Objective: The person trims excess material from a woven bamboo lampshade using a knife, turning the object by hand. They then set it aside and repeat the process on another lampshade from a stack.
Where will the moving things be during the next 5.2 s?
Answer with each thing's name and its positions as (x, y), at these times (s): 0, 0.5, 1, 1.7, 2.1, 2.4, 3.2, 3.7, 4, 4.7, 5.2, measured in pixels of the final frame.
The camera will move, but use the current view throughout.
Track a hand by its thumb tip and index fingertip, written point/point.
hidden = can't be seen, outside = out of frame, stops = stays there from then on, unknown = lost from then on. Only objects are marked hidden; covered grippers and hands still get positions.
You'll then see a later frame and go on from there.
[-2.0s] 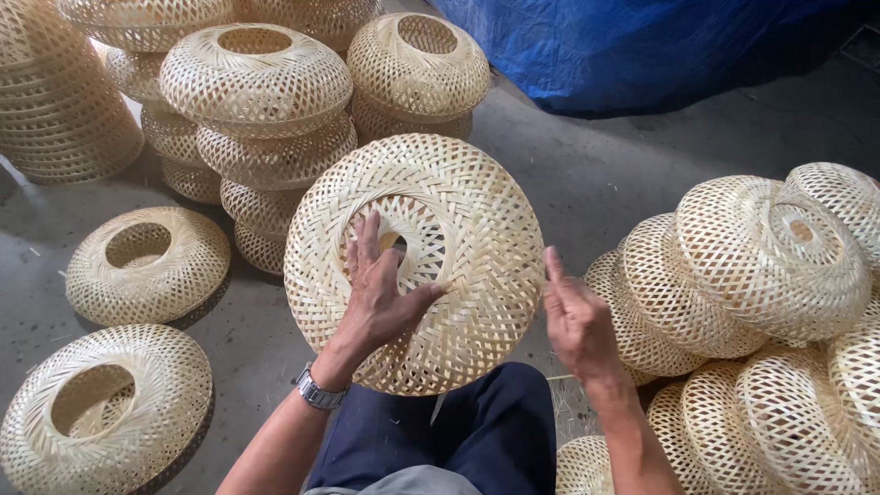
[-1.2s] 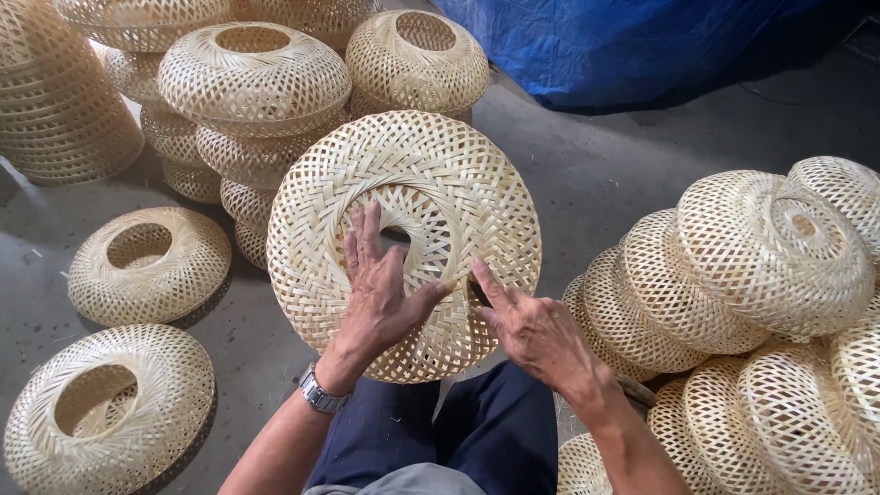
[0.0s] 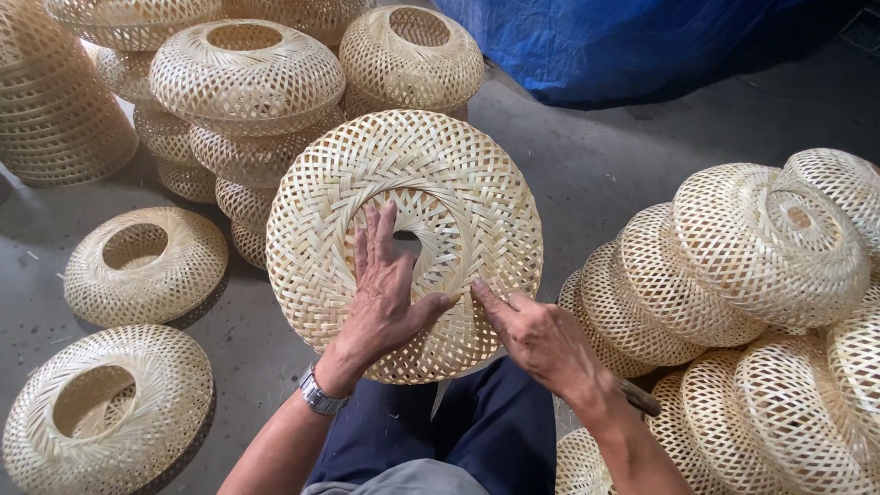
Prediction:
woven bamboo lampshade: (404, 246) (414, 263) (428, 253) (443, 279) (443, 286) (434, 265) (417, 255) (419, 235) (411, 235) (404, 242) (418, 248)
knife with wooden handle: (564, 381) (560, 398) (517, 429) (544, 343) (545, 340) (593, 375) (594, 372) (542, 357) (537, 356) (576, 355) (536, 360)
left hand: (449, 301)/(413, 267) (425, 293)/(396, 266) (420, 266)/(404, 253) (419, 266)/(408, 280) (420, 269)/(418, 283) (421, 264)/(415, 268) (412, 265)/(392, 261) (420, 270)/(390, 254) (417, 271)/(383, 258) (376, 260)/(380, 252) (380, 263)/(390, 258)
right hand: (492, 320)/(475, 284) (561, 305)/(549, 284) (522, 363)/(509, 348) (495, 338)/(504, 285) (493, 337)/(501, 288) (525, 334)/(531, 283) (585, 293)/(590, 262) (504, 326)/(528, 277) (501, 324)/(520, 275) (552, 319)/(570, 292) (501, 330)/(519, 278)

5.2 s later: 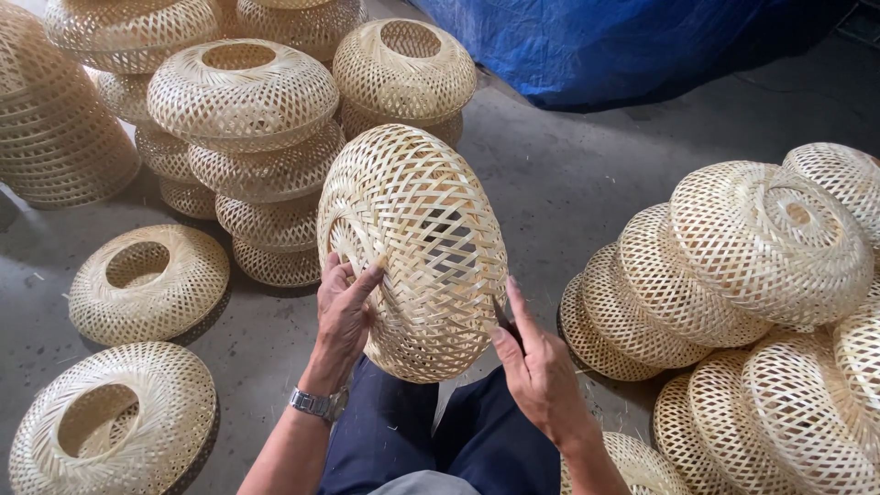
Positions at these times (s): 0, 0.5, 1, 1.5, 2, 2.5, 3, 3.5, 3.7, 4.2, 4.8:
woven bamboo lampshade: (411, 253) (377, 234) (401, 268) (427, 283) (429, 283) (442, 295) (442, 285) (442, 270) (443, 270) (437, 263) (433, 267)
knife with wooden handle: (531, 360) (512, 396) (576, 383) (530, 352) (533, 353) (536, 346) (563, 366) (559, 354) (557, 356) (558, 355) (555, 347)
left hand: (373, 269)/(384, 264) (384, 283)/(357, 271) (367, 263)/(376, 269) (390, 266)/(403, 279) (401, 265)/(399, 293) (425, 272)/(422, 284) (414, 264)/(415, 284) (413, 254)/(411, 274) (417, 263)/(416, 271) (410, 267)/(404, 266) (414, 276)/(401, 258)
right hand: (494, 331)/(512, 279) (479, 312)/(493, 270) (570, 308)/(583, 282) (479, 324)/(492, 291) (483, 330)/(493, 296) (487, 354)/(486, 311) (522, 327)/(530, 293) (517, 330)/(528, 299) (500, 342)/(507, 298) (511, 333)/(518, 304) (511, 343)/(511, 299)

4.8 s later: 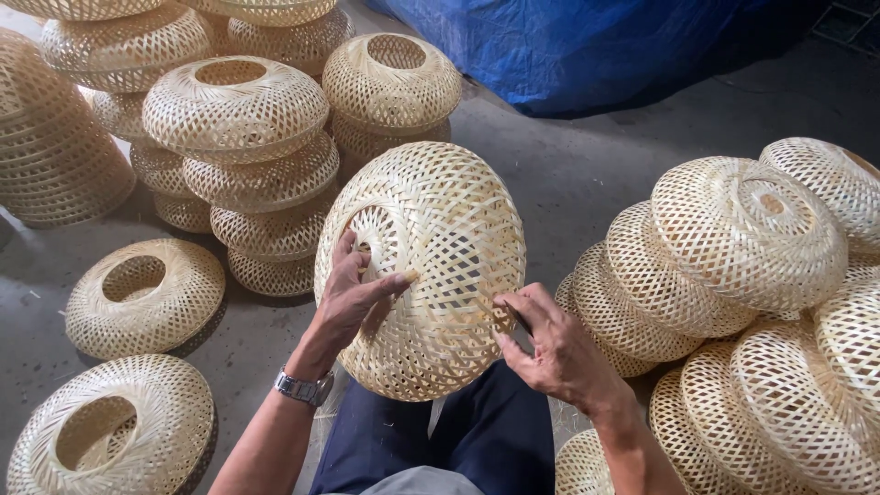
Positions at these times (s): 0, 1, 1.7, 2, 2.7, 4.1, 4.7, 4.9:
woven bamboo lampshade: (421, 271) (422, 249) (417, 284) (420, 286) (369, 256) (385, 259) (375, 251) (382, 253)
knife with wooden handle: (542, 344) (529, 378) (502, 415) (505, 420) (497, 366) (542, 385) (551, 347) (556, 345)
left hand: (403, 280)/(391, 264) (424, 298)/(391, 266) (430, 318)/(385, 291) (443, 348)/(386, 295) (445, 333)/(374, 294) (429, 344)/(366, 287) (431, 352)/(371, 282) (425, 355)/(374, 277)
right hand: (499, 341)/(497, 298) (517, 313)/(506, 301) (498, 354)/(496, 357) (500, 357)/(497, 361) (468, 337)/(487, 294) (519, 326)/(523, 298) (465, 327)/(458, 273) (472, 324)/(445, 285)

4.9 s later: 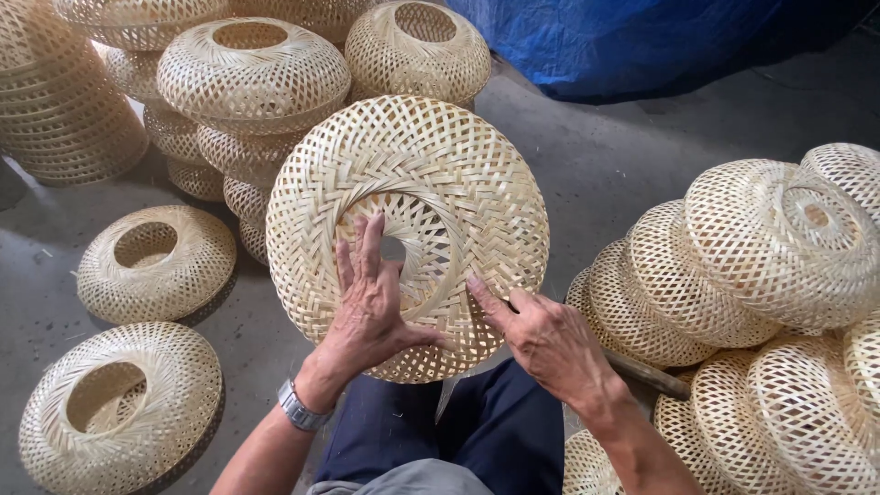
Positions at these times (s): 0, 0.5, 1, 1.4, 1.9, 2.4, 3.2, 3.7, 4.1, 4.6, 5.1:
woven bamboo lampshade: (407, 239) (422, 258) (418, 239) (428, 244) (423, 250) (420, 241) (430, 250) (432, 256) (437, 245) (421, 250) (409, 253)
knife with wooden handle: (584, 351) (579, 363) (596, 352) (600, 342) (587, 346) (598, 351) (566, 359) (614, 370) (556, 386) (529, 363) (510, 360)
left hand: (444, 347)/(397, 263) (437, 349)/(397, 261) (438, 349)/(403, 256) (439, 349)/(409, 257) (441, 336)/(406, 253) (441, 348)/(405, 265) (444, 357)/(412, 256) (435, 347)/(402, 264) (439, 334)/(402, 251) (457, 307)/(404, 278) (455, 315)/(405, 287)
right hand: (496, 320)/(471, 278) (593, 288)/(595, 257) (504, 327)/(506, 272) (516, 315)/(477, 288) (550, 301)/(545, 273) (508, 323)/(499, 272) (515, 318)/(510, 281) (601, 300)/(614, 271) (526, 337)/(543, 290) (488, 336)/(497, 295) (467, 320)/(477, 284)

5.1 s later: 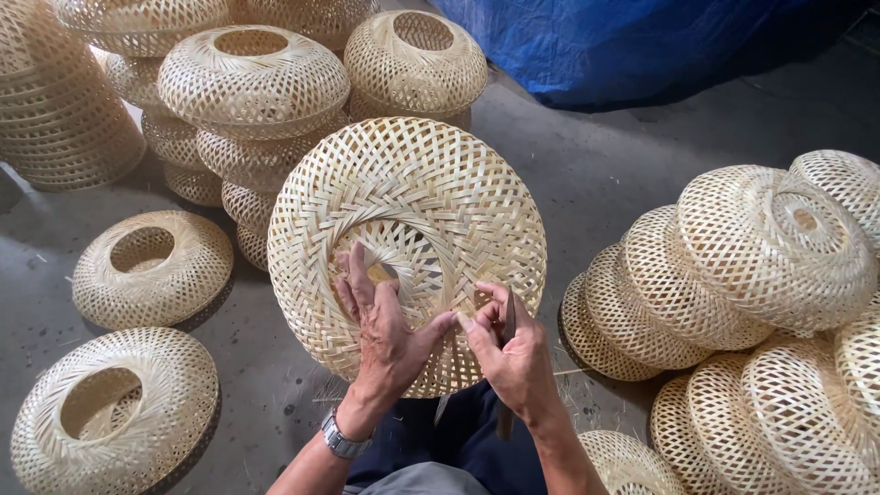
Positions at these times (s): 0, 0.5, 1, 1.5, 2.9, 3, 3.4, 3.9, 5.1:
woven bamboo lampshade: (407, 257) (409, 262) (417, 272) (420, 281) (437, 289) (438, 279) (437, 275) (446, 300) (443, 265)
knife with wooden handle: (507, 363) (528, 395) (542, 362) (533, 359) (559, 373) (573, 386) (569, 367) (558, 355) (520, 428)
left hand: (453, 318)/(403, 291) (446, 312)/(393, 288) (439, 310)/(389, 286) (433, 308)/(388, 288) (436, 311)/(399, 283) (433, 306)/(396, 276) (426, 303)/(401, 271) (422, 312)/(409, 286) (421, 266)/(410, 266)
right hand: (465, 324)/(475, 288) (515, 335)/(514, 309) (512, 320)/(521, 309) (496, 329)/(505, 301) (525, 341)/(536, 311) (561, 329)/(565, 304) (521, 347)/(538, 310) (506, 350)/(511, 322) (524, 376)/(513, 361)

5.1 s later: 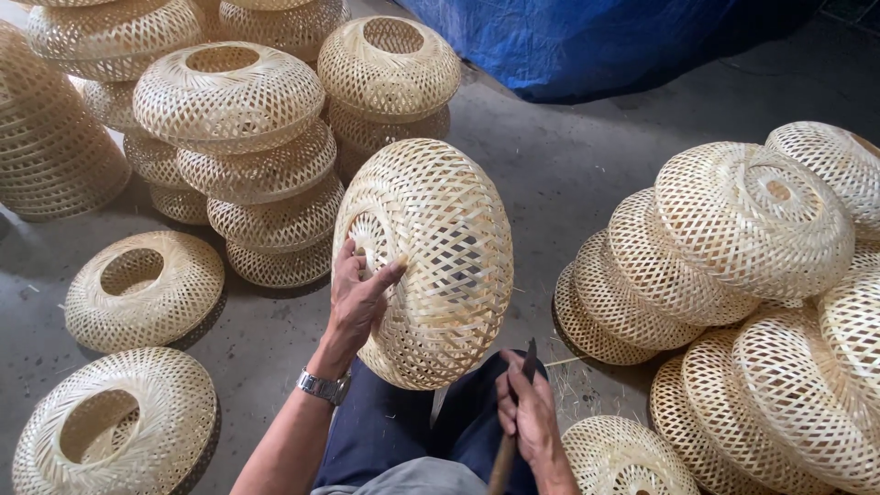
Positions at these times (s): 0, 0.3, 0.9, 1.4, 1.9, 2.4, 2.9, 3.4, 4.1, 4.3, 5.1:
woven bamboo lampshade: (424, 264) (408, 253) (396, 248) (399, 258) (416, 261) (414, 266) (381, 254) (372, 257) (395, 272) (395, 266) (411, 230)
knife with wooden handle: (514, 421) (552, 383) (574, 357) (553, 363) (531, 337) (528, 340) (506, 359) (499, 347) (521, 400) (522, 386) (519, 328)
left hand: (401, 267)/(393, 268) (402, 270)/(380, 261) (405, 273)/(371, 257) (393, 273)/(366, 268) (398, 285)/(378, 271) (402, 287)/(373, 273) (405, 299)/(355, 286) (407, 302)/(352, 289) (372, 286)/(363, 295) (362, 280)/(361, 290) (370, 266)/(368, 258)
right hand: (515, 369)/(504, 355) (513, 335)/(531, 298) (491, 331)/(475, 287) (538, 301)/(540, 268) (491, 314)/(499, 289) (494, 316)/(501, 291) (478, 333)/(495, 290) (467, 320)/(477, 275) (517, 333)/(514, 312) (502, 319)/(508, 293) (477, 307)/(505, 258)

